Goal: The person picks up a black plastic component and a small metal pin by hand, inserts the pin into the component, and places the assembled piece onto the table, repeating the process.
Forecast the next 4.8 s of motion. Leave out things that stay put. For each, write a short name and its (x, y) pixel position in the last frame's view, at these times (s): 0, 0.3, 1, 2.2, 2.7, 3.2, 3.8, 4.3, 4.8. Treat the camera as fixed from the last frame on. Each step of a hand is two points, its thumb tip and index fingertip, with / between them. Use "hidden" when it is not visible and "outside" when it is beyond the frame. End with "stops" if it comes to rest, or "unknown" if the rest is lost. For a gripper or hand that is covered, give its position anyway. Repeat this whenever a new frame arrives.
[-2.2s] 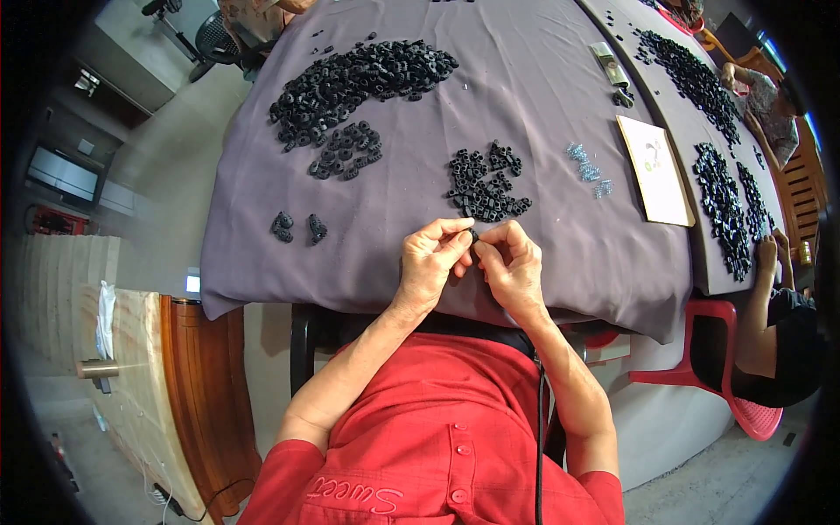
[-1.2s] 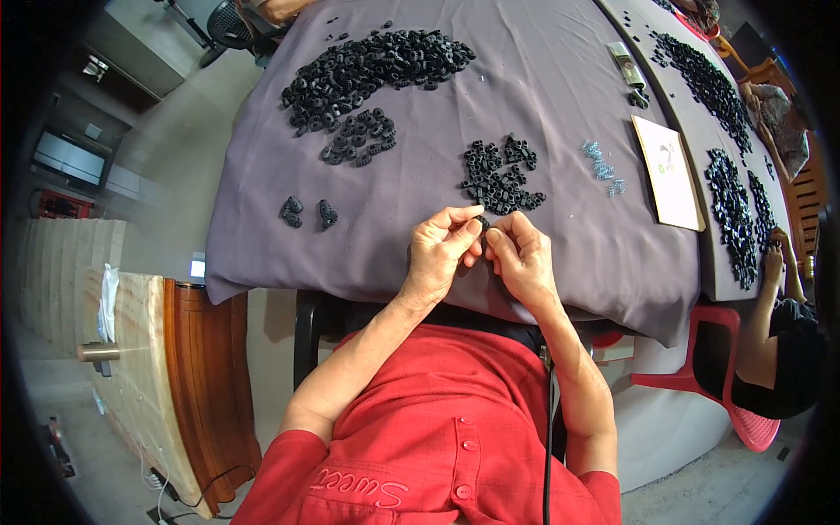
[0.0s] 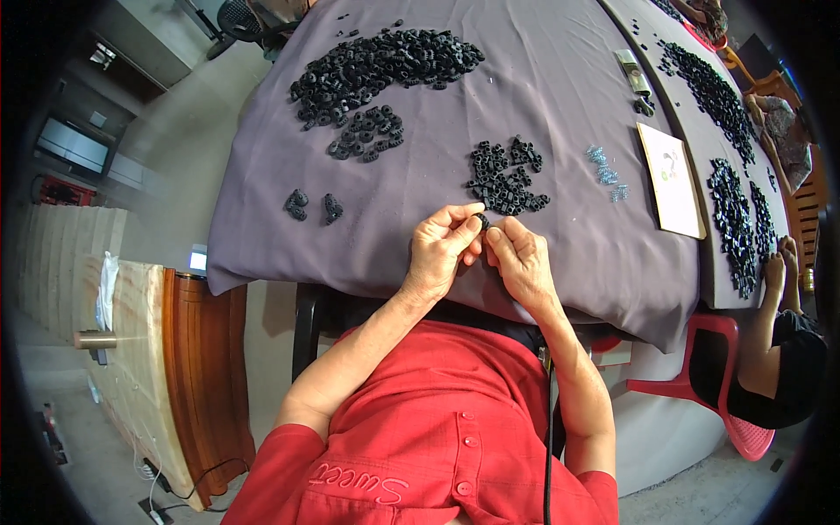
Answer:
black plastic ring assembly: (483, 222) (482, 224) (481, 225) (480, 229) (484, 226) (482, 223) (491, 239) (493, 235) (479, 241)
right hand: (491, 231)/(495, 246) (491, 231)/(494, 244) (487, 234)/(492, 244) (487, 239)/(495, 247) (490, 236)/(497, 247) (485, 230)/(487, 245) (476, 256)/(483, 225) (475, 251)/(488, 229) (562, 214)/(568, 204)

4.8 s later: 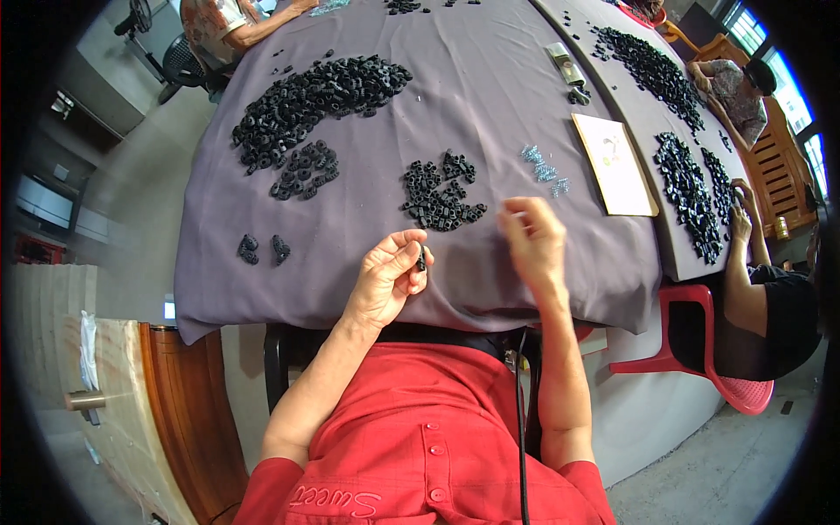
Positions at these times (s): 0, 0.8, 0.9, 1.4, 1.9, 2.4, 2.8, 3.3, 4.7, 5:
left hand: (410, 243)/(421, 235) (416, 242)/(428, 243) (414, 242)/(426, 243) (387, 232)/(386, 230) (278, 239)/(269, 234) (303, 249)/(282, 231) (296, 246)/(280, 235) (282, 247)/(274, 238) (284, 310)/(277, 297) (287, 327)/(285, 315)
right hand: (502, 219)/(506, 208) (565, 206)/(564, 197) (564, 205)/(563, 197) (559, 201)/(561, 196) (555, 203)/(557, 200) (551, 205)/(553, 203) (550, 205)/(552, 203) (550, 206)/(552, 202) (546, 210)/(549, 206) (546, 211)/(546, 206)

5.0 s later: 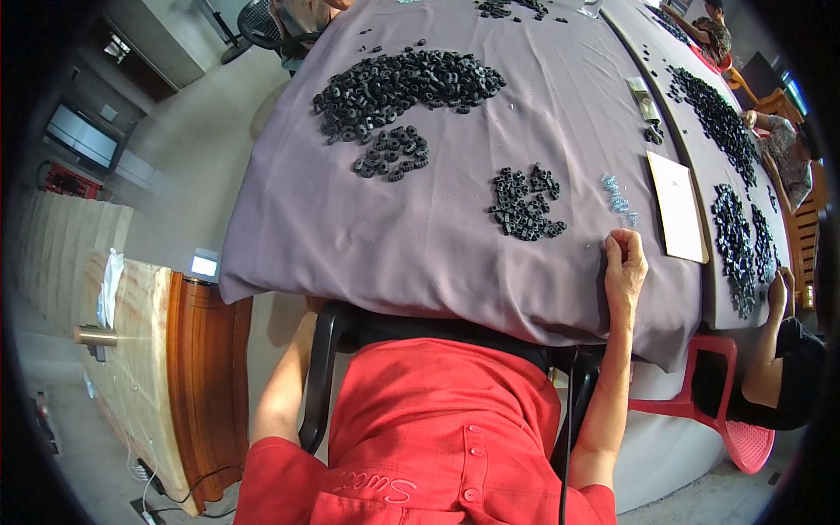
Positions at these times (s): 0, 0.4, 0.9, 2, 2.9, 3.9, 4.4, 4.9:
small metal pin: hidden hidden hidden (531, 243) (517, 250) (512, 250) hidden hidden
small black plastic insert: hidden hidden hidden (563, 226) (563, 226) (563, 226) (559, 223) (541, 233)
left hand: (331, 305)/(331, 293) (315, 326)/(312, 325) (406, 178)/(402, 170) (493, 232)/(503, 222) (502, 242)/(504, 236) (498, 242)/(504, 238) (489, 232)/(494, 230) (487, 233)/(491, 228)
right hand: (614, 240)/(614, 235) (619, 237)/(618, 233) (618, 237)/(616, 232) (536, 250)/(536, 242) (525, 260)/(527, 253) (511, 263)/(522, 248) (567, 229)/(564, 218) (546, 239)/(541, 228)

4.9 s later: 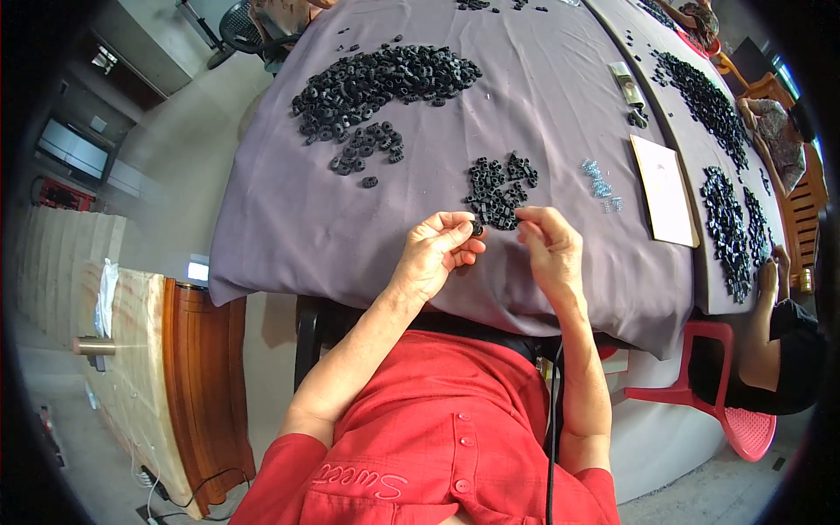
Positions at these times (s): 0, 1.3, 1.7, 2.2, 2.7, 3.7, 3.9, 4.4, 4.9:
small black plastic insert: (520, 222) (486, 240) hidden hidden hidden hidden hidden hidden hidden
right hand: (526, 227)/(520, 216) (491, 239)/(493, 257) (488, 240)/(493, 256) (488, 242)/(496, 255) (486, 243)/(489, 261) (486, 241)/(494, 259) (485, 245)/(494, 257) stops

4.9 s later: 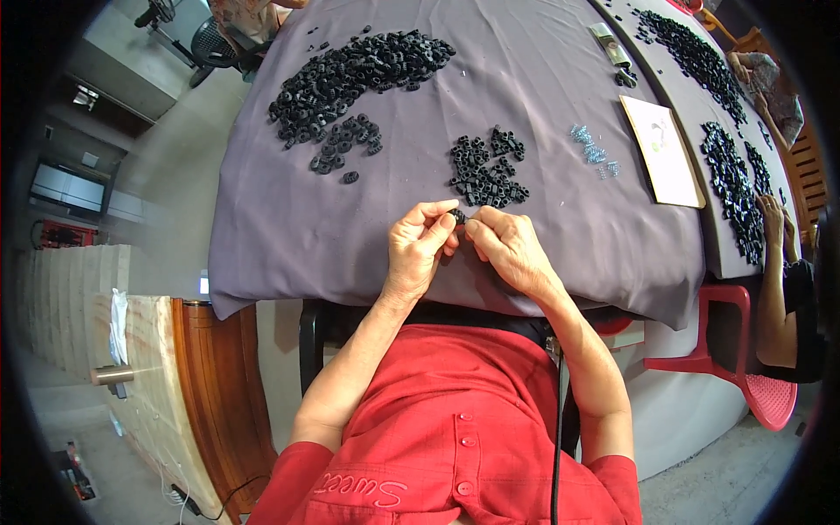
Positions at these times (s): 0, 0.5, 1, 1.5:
right hand: (475, 227)/(482, 236) (474, 226)/(483, 236) (466, 231)/(474, 240) (460, 250)/(463, 214)

